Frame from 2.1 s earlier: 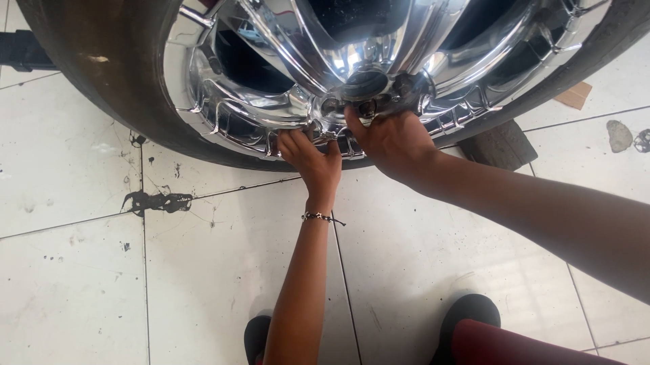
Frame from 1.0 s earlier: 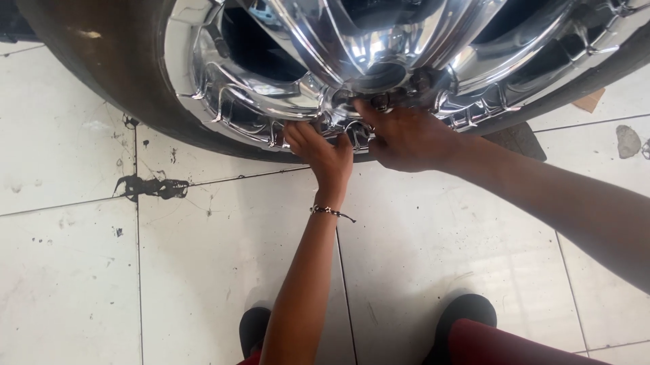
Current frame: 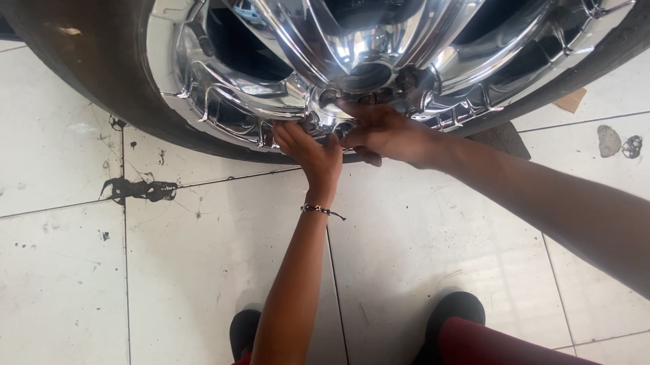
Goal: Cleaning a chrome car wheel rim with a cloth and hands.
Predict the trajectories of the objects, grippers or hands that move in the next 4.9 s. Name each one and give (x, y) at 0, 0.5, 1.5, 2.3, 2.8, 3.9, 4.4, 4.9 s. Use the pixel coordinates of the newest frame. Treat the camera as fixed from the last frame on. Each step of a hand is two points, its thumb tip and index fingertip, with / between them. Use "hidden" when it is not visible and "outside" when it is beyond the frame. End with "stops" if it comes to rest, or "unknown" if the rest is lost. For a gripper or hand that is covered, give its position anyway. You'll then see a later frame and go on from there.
right hand: (348, 143)/(344, 103) (353, 176)/(362, 177) (374, 163)/(359, 118) (397, 150)/(398, 134) (390, 154)/(393, 138) (385, 151)/(391, 142) (393, 152)/(401, 135) (391, 154)/(391, 122)

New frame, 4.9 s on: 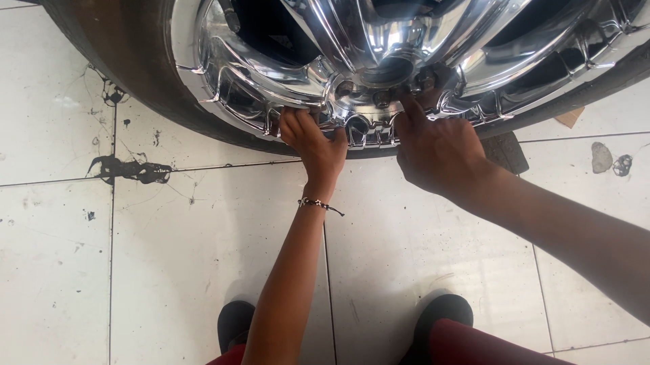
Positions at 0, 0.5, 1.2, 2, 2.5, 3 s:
right hand: (401, 152)/(403, 120) (391, 148)/(400, 129) (352, 176)/(350, 150) (359, 187)/(348, 135) (372, 184)/(364, 145) (378, 178)/(376, 145)

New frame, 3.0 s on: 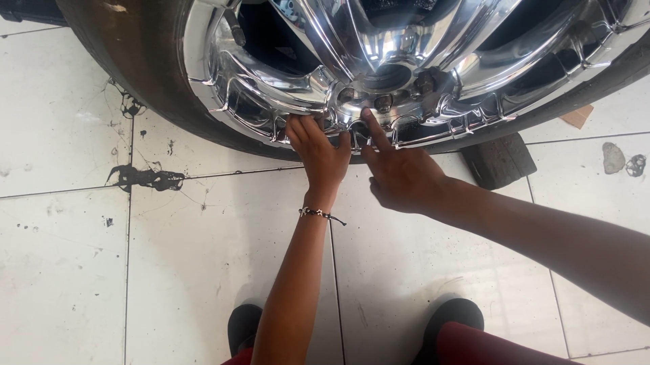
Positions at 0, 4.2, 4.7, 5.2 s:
left hand: (344, 130)/(317, 118) (382, 129)/(373, 111) (377, 135)/(366, 108) (358, 150)/(352, 134)

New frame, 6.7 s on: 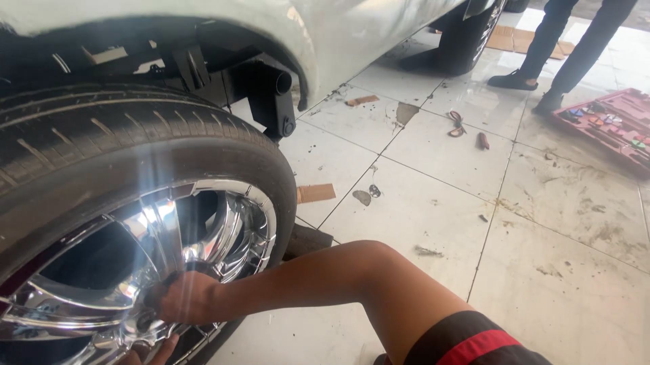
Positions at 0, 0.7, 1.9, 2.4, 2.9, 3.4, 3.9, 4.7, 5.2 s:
left hand: (153, 319)/(158, 307) (194, 316)/(176, 326) (198, 312)/(184, 327) (196, 313)/(183, 326) (196, 314)/(184, 335) (194, 313)/(181, 322) (192, 313)/(178, 323) (194, 311)/(179, 331) (192, 312)/(179, 326)
right hand: (177, 315)/(184, 307) (213, 299)/(194, 278) (219, 292)/(200, 277) (209, 290)/(203, 272) (210, 307)/(195, 290) (215, 306)/(199, 286) (208, 319)/(183, 301) (197, 318)/(174, 285) (205, 311)/(194, 291)

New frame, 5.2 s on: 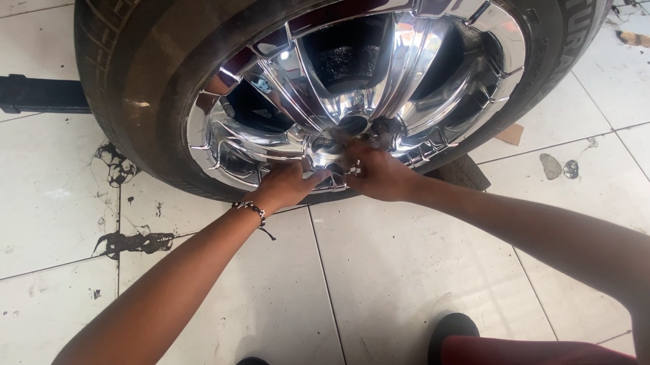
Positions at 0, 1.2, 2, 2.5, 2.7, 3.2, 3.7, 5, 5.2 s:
left hand: (329, 172)/(304, 173) (328, 171)/(302, 174) (328, 187)/(304, 172) (273, 152)/(285, 138) (287, 151)/(283, 128) (306, 142)/(291, 140) (310, 137)/(292, 134) (324, 136)/(303, 120) (291, 103)/(270, 86)
right hand: (345, 181)/(342, 157) (346, 179)/(342, 152) (361, 219)/(357, 204) (436, 136)/(435, 121) (404, 127)/(413, 104) (391, 121)/(420, 124) (386, 126)/(425, 127) (408, 128)/(432, 111) (405, 129)/(436, 116)

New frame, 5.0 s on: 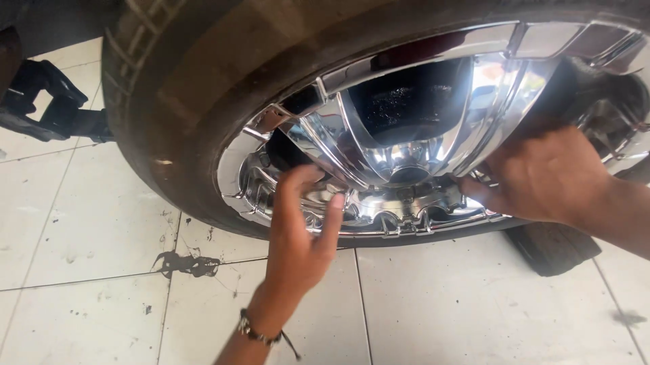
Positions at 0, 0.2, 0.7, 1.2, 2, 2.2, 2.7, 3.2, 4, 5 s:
left hand: (358, 204)/(336, 178) (318, 169)/(298, 141) (292, 121)/(309, 135) (293, 128)/(318, 144) (268, 139)/(302, 129) (266, 139)/(301, 139) (309, 144)/(329, 157) (359, 190)/(349, 181) (374, 136)/(294, 125) (375, 152)/(279, 135)
right hand: (471, 184)/(507, 162) (467, 185)/(512, 171) (460, 188)/(492, 150) (460, 188)/(501, 158) (455, 188)/(503, 173) (456, 187)/(505, 175) (456, 184)/(496, 160) (457, 181)/(485, 147) (448, 181)/(494, 161) (444, 180)/(477, 149)

